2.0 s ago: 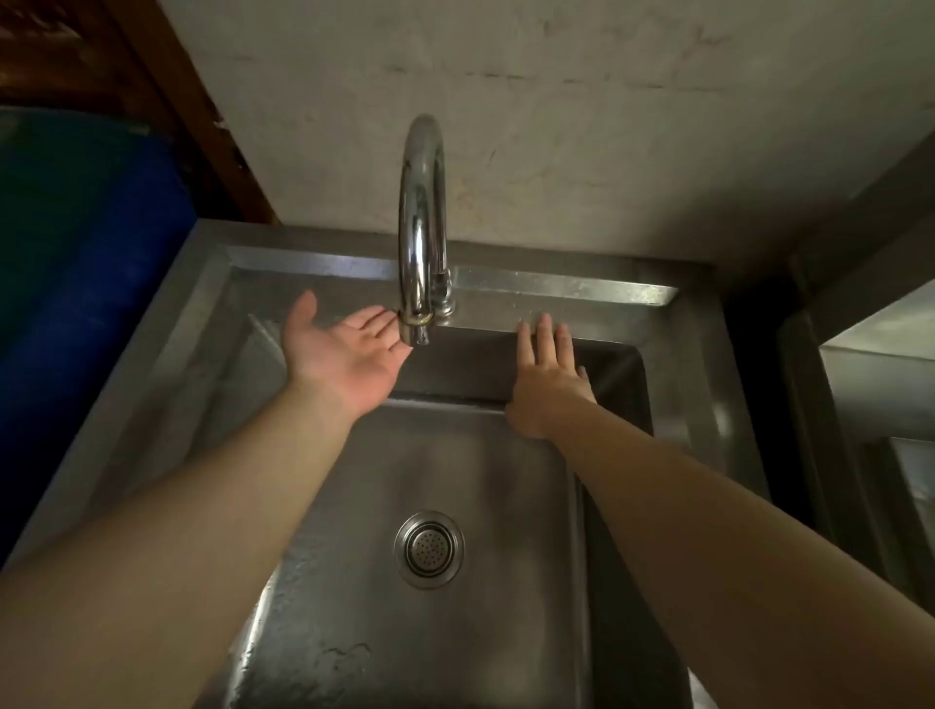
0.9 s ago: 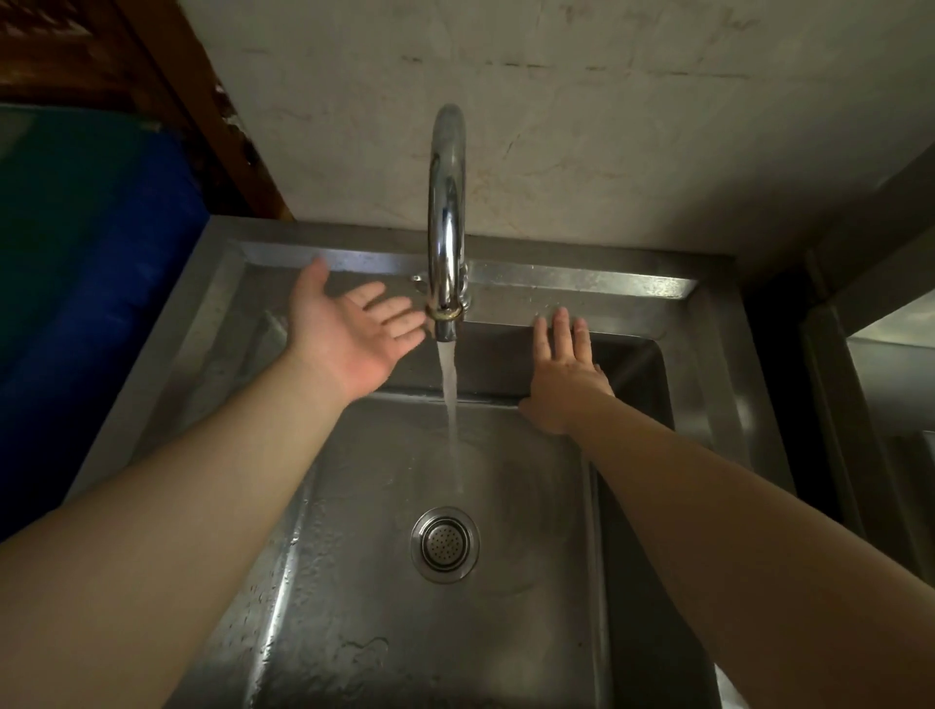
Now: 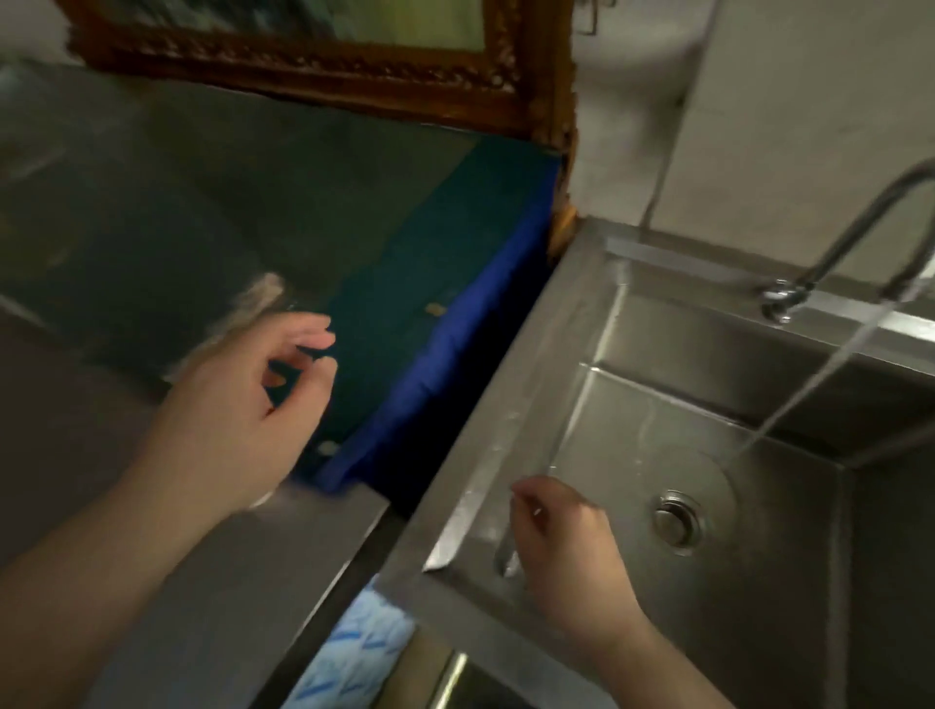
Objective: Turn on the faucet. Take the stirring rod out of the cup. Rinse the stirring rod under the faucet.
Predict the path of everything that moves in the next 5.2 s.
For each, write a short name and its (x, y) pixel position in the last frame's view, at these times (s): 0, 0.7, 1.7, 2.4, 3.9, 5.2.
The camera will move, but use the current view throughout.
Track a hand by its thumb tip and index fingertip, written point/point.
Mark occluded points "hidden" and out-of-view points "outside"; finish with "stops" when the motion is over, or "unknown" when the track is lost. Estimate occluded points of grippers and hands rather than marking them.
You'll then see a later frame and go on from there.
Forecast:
twisted metal stirring rod: hidden (263, 416) (266, 408) (286, 416) (901, 474) (835, 442)
left hand: (325, 363)/(337, 328) (226, 497)/(205, 452) (225, 498)/(222, 450) (222, 502)/(214, 448) (802, 395)/(817, 401) (817, 364)/(824, 379)
right hand: (520, 505)/(504, 502) (269, 402)/(266, 424) (274, 395)/(272, 414) (303, 397)/(288, 411) (928, 508)/(928, 499) (815, 397)/(791, 400)

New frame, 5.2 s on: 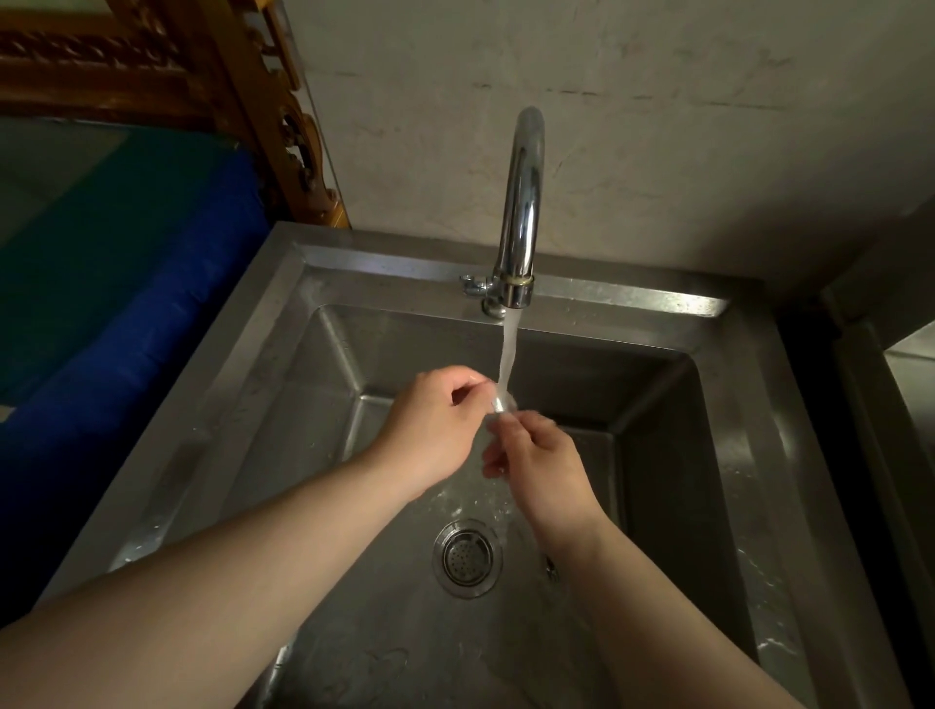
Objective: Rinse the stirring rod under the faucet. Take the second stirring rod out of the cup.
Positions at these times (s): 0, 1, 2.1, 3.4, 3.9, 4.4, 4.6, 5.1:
twisted metal stirring rod: (523, 475) (505, 421) (510, 429) (530, 557) (542, 580) (542, 583) (540, 583) hidden
left hand: (489, 383)/(497, 400) (489, 381)/(497, 386) (505, 432)/(508, 450) (324, 437)/(300, 386) (316, 427)/(297, 386) (316, 430)/(298, 388) (307, 430)/(292, 383) outside
right hand: (502, 420)/(480, 430) (528, 459)/(518, 484) (529, 377)/(521, 388) (533, 576)/(527, 582) (542, 595)/(546, 600) (541, 599)/(542, 605) (534, 598)/(534, 609) (145, 674)/(131, 673)

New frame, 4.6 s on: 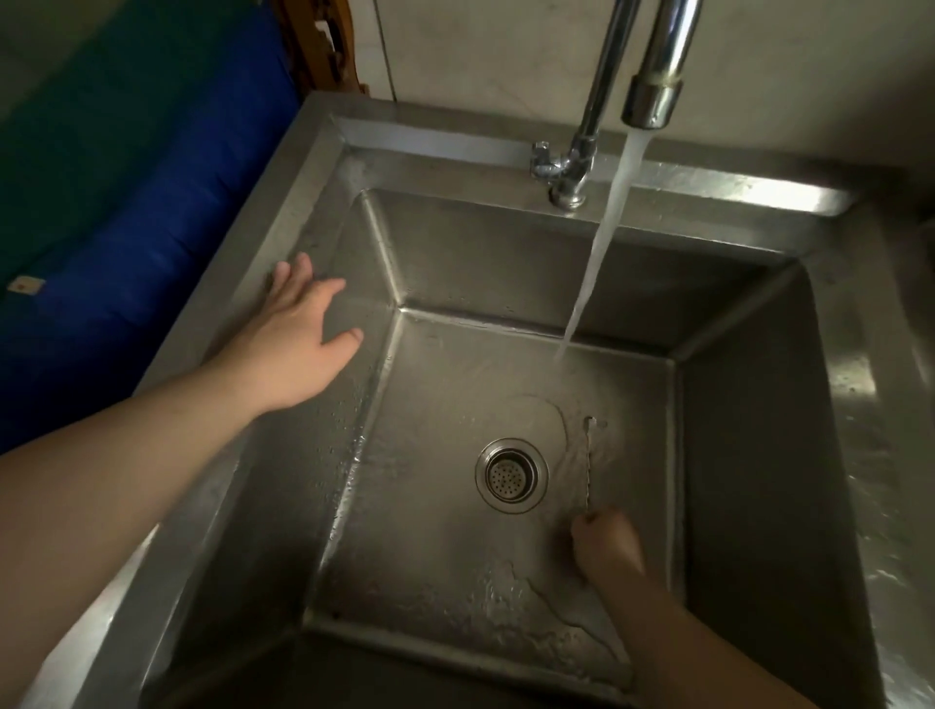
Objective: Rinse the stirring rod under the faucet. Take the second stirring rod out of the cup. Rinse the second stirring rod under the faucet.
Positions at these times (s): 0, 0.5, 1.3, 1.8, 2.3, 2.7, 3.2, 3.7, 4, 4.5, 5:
twisted metal stirring rod: hidden hidden outside outside outside outside (519, 359) (717, 365) (689, 389) (594, 329) (600, 326)
left hand: (358, 321)/(340, 271) outside outside outside outside outside (289, 355)/(294, 332) (561, 299)/(568, 286) (604, 274)/(607, 278) (575, 271)/(582, 261) (597, 280)/(593, 299)
right hand: (584, 517)/(582, 529) (204, 547)/(189, 545) outside outside outside outside (640, 351)/(616, 336) (786, 398)/(776, 386) (703, 449)/(691, 448) (597, 306)/(574, 326) (594, 302)/(567, 334)

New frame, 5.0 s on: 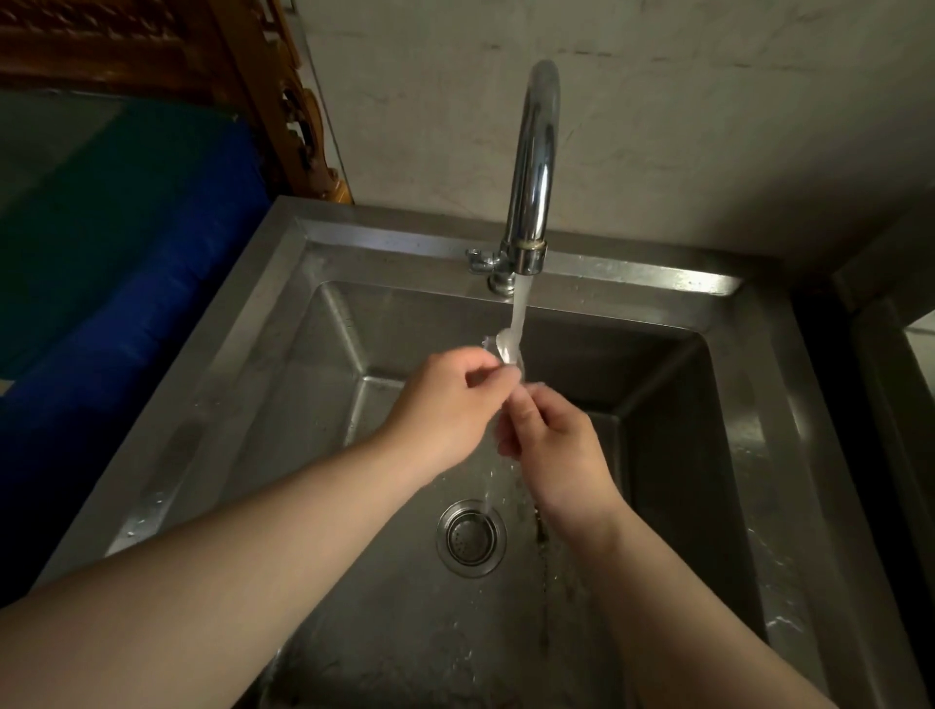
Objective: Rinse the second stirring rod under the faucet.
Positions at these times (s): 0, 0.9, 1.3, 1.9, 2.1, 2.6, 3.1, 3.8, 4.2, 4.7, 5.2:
twisted metal stirring rod: (519, 409) (505, 405) (504, 393) (525, 425) (531, 415) (531, 470) (483, 469) (518, 563) stops
left hand: (512, 372)/(510, 387) (489, 346)/(498, 347) (475, 394)/(474, 394) (533, 436)/(538, 441) (514, 421)/(521, 423) (502, 373)/(505, 344) (492, 387)/(493, 359) (347, 406)/(316, 355) (343, 405)/(315, 356) (341, 406)/(312, 364) (339, 403)/(309, 364)
right hand: (513, 388)/(494, 416) (529, 442)/(512, 448) (546, 373)/(539, 380) (521, 347)/(512, 360) (570, 351)/(559, 354) (551, 526)/(539, 538) (491, 486)/(484, 495) (522, 560)/(519, 560) (529, 544)/(523, 539) (453, 505)/(452, 512) (430, 305)/(440, 238)

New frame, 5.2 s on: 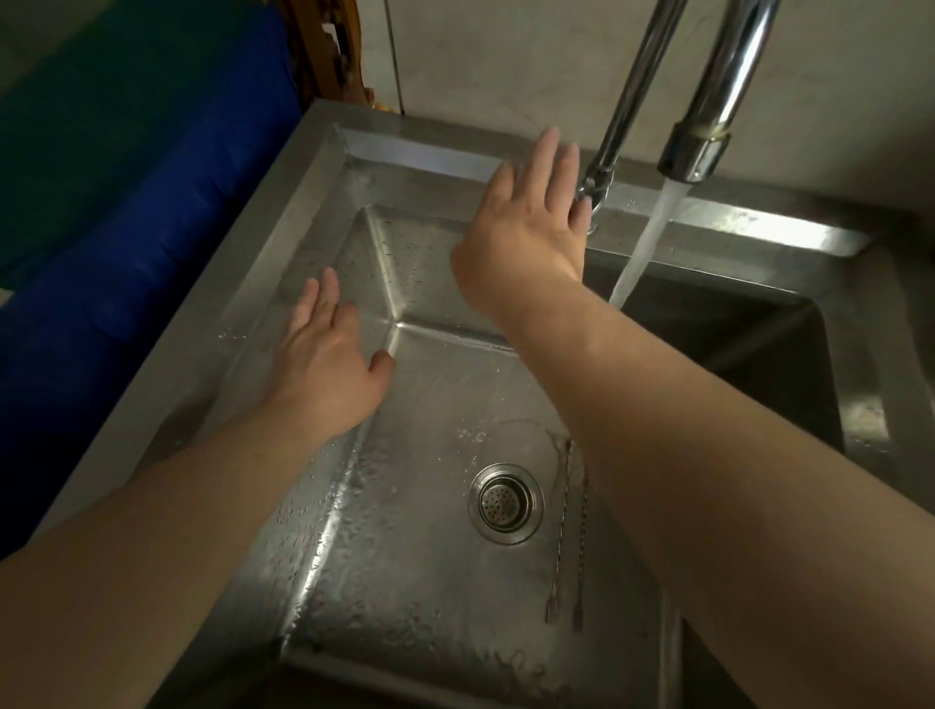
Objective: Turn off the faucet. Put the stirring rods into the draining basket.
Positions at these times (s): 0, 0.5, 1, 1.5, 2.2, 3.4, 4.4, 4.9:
chrome faucet handle: (576, 183) (566, 195) (556, 199) stops
twisted metal stirring rod: (561, 529) (561, 529) (561, 529) (561, 529) (562, 520) (467, 531) hidden outside
left hand: (381, 348)/(347, 301) (382, 346)/(352, 300) (384, 347)/(350, 297) (499, 431)/(481, 404) (553, 538)/(551, 538) (465, 522)/(424, 562) unknown
right hand: (499, 238)/(519, 153) (511, 266)/(520, 221) (513, 291)/(518, 236) (577, 390)/(581, 369) (587, 557)/(582, 554) (681, 616)/(698, 657) unknown

